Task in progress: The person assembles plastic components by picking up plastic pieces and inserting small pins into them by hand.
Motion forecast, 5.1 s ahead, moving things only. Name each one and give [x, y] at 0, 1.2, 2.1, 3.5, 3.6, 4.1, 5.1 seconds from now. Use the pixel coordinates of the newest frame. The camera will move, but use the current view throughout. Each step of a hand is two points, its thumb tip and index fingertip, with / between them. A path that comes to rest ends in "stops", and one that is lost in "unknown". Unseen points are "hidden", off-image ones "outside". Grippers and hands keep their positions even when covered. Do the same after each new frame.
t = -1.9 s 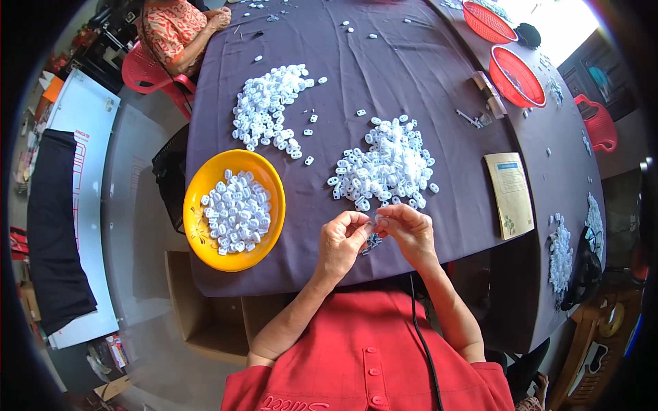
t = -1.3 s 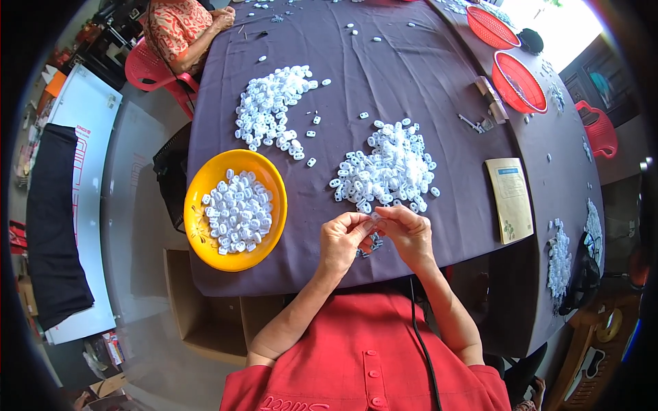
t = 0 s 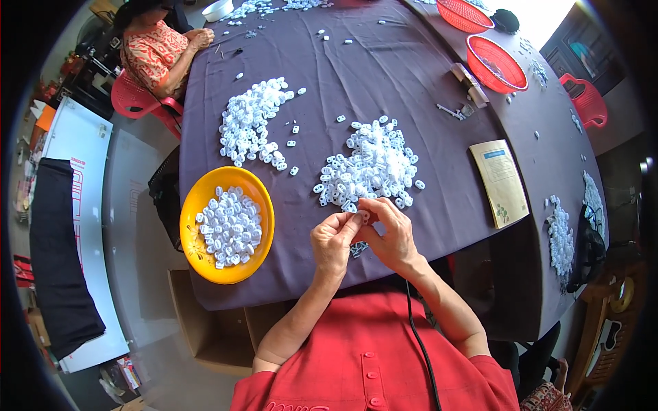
white two-hole plastic shell: [364, 216] [359, 225] [349, 227] hidden hidden hidden hidden
left hand: [356, 214]/[360, 214] [352, 220]/[362, 224] [339, 224]/[349, 226] [323, 231]/[323, 238] [333, 232]/[331, 238] [348, 213]/[346, 207] [339, 221]/[338, 217]
right hand: [364, 225]/[362, 204] [362, 233]/[358, 218] [352, 234]/[347, 219] [373, 211]/[376, 209] [371, 210]/[375, 207] [387, 220]/[384, 215] [388, 227]/[389, 225]

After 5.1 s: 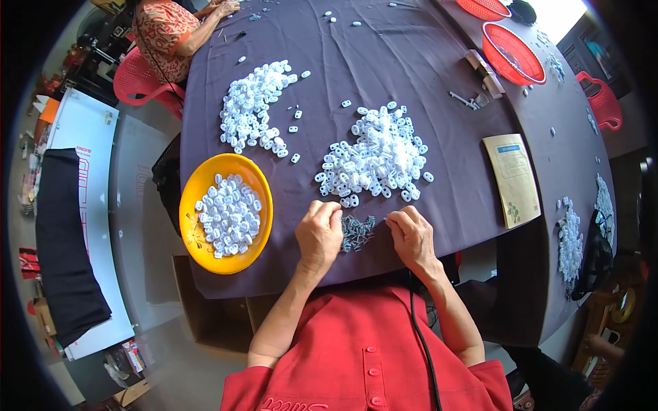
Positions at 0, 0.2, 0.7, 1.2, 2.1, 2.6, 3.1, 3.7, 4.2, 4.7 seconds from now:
small white plastic insert: hidden hidden [375, 224] [349, 225] [347, 226] [353, 229] [356, 230] [358, 233] [354, 233] [352, 229]
left hand: [341, 212]/[340, 208] [344, 206]/[341, 198] [372, 229]/[373, 223] [345, 224]/[347, 219] [348, 225]/[348, 223] [351, 227]/[351, 223] [354, 228]/[352, 223] [354, 231]/[355, 225] [352, 231]/[352, 224] [349, 229]/[348, 222]
right hand: [392, 220]/[393, 218] [392, 221]/[393, 218] [384, 226]/[382, 223] [381, 214]/[377, 209] [382, 225]/[380, 222] [380, 225]/[379, 221] [381, 226]/[379, 222] [385, 217]/[382, 213] [377, 218]/[374, 214] [380, 210]/[382, 207]

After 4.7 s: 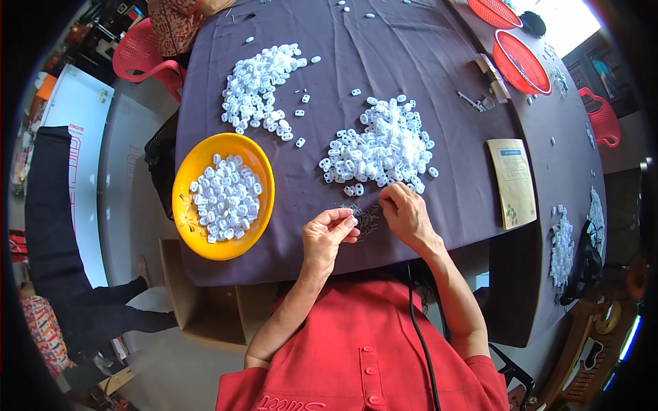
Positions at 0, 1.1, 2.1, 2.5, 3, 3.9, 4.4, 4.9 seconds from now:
right hand: [383, 202]/[385, 199] [384, 189]/[384, 187] [390, 189]/[390, 188] [371, 221]/[370, 221] stops

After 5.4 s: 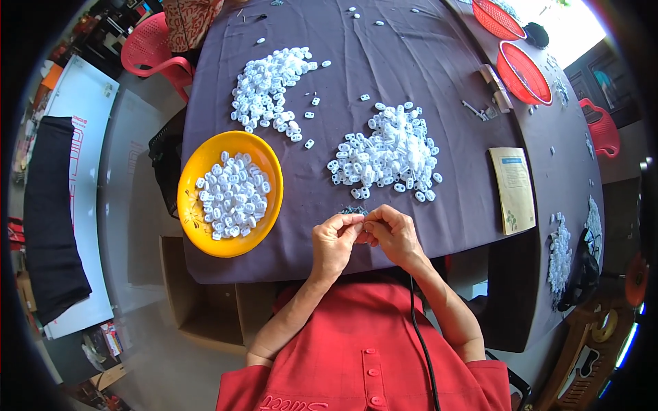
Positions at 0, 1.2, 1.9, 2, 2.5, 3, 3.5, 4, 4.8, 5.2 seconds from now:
small white plastic insert: [362, 225] [357, 213] [366, 209] [368, 209] [367, 211] [369, 214] [369, 214] hidden hidden hidden
white two-hole plastic shell: hidden [376, 190] [377, 205] [375, 207] [383, 207] [379, 210] stops
left hand: [360, 221]/[362, 217] [352, 213]/[353, 206] [363, 208]/[362, 200] [364, 208]/[363, 201] [363, 210]/[362, 203] [365, 214]/[365, 206] [365, 215]/[367, 206] [365, 213]/[367, 206] [371, 207]/[369, 202] [372, 205]/[373, 201]
right hand: [369, 223]/[368, 225] [377, 192]/[378, 190] [383, 208]/[382, 203] [383, 208]/[381, 204] [385, 209]/[382, 204] [383, 210]/[378, 204] [383, 208]/[379, 202] [377, 212]/[376, 208] [381, 218]/[383, 198] [374, 221]/[376, 199]

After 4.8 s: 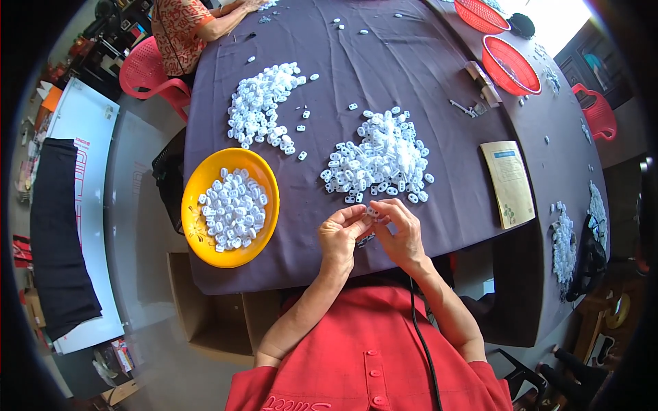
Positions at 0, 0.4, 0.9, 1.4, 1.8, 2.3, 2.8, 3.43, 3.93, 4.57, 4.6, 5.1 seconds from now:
white two-hole plastic shell: [372, 212] [371, 214] [371, 218] [371, 219] [371, 219] [370, 218] [366, 218] [360, 216] [357, 219] [250, 211] [251, 211] hidden
left hand: [365, 212]/[363, 207] [365, 210]/[366, 207] [363, 211]/[363, 209] [362, 212]/[362, 207] [364, 214]/[363, 212] [362, 213]/[362, 211] [358, 212]/[357, 211] [351, 212]/[353, 210] [344, 214]/[345, 211] [243, 209]/[244, 206] [243, 209]/[244, 207] [315, 222]/[316, 219]
right hand: [376, 222]/[374, 203] [369, 225]/[368, 204] [368, 228]/[368, 209] [368, 226]/[367, 209] [371, 226]/[369, 212] [370, 223]/[368, 210] [364, 222]/[365, 209] [360, 225]/[357, 209] [359, 228]/[355, 210] [384, 212]/[380, 209] [382, 211]/[378, 208] [362, 199]/[362, 193]

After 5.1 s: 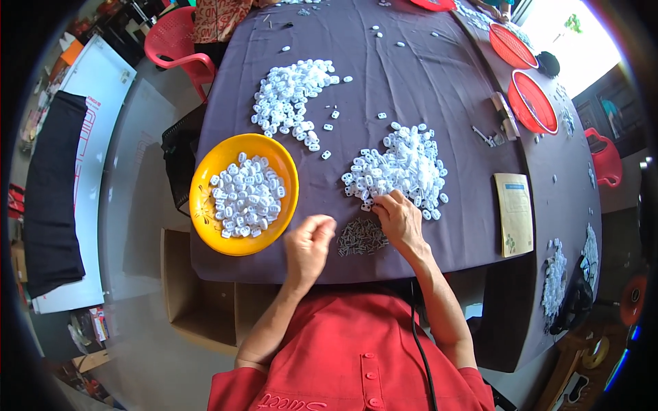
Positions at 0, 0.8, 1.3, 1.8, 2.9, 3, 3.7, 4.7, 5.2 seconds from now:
small white plastic insert: hidden [376, 227] [371, 237] [372, 241] [373, 237] [373, 237] [373, 236] [373, 240] [373, 242]
left hand: [330, 223]/[331, 220] [375, 230]/[373, 227] [366, 234]/[366, 235] [368, 237]/[366, 236] [371, 233]/[373, 231] [371, 234]/[373, 232] [371, 233]/[373, 231] [374, 234]/[375, 233] [374, 236]/[374, 237]
right hand: [377, 208]/[378, 201] [382, 228]/[383, 216] [397, 225]/[394, 220] [390, 221]/[394, 225] [382, 236]/[381, 231] [381, 237]/[381, 232] stops

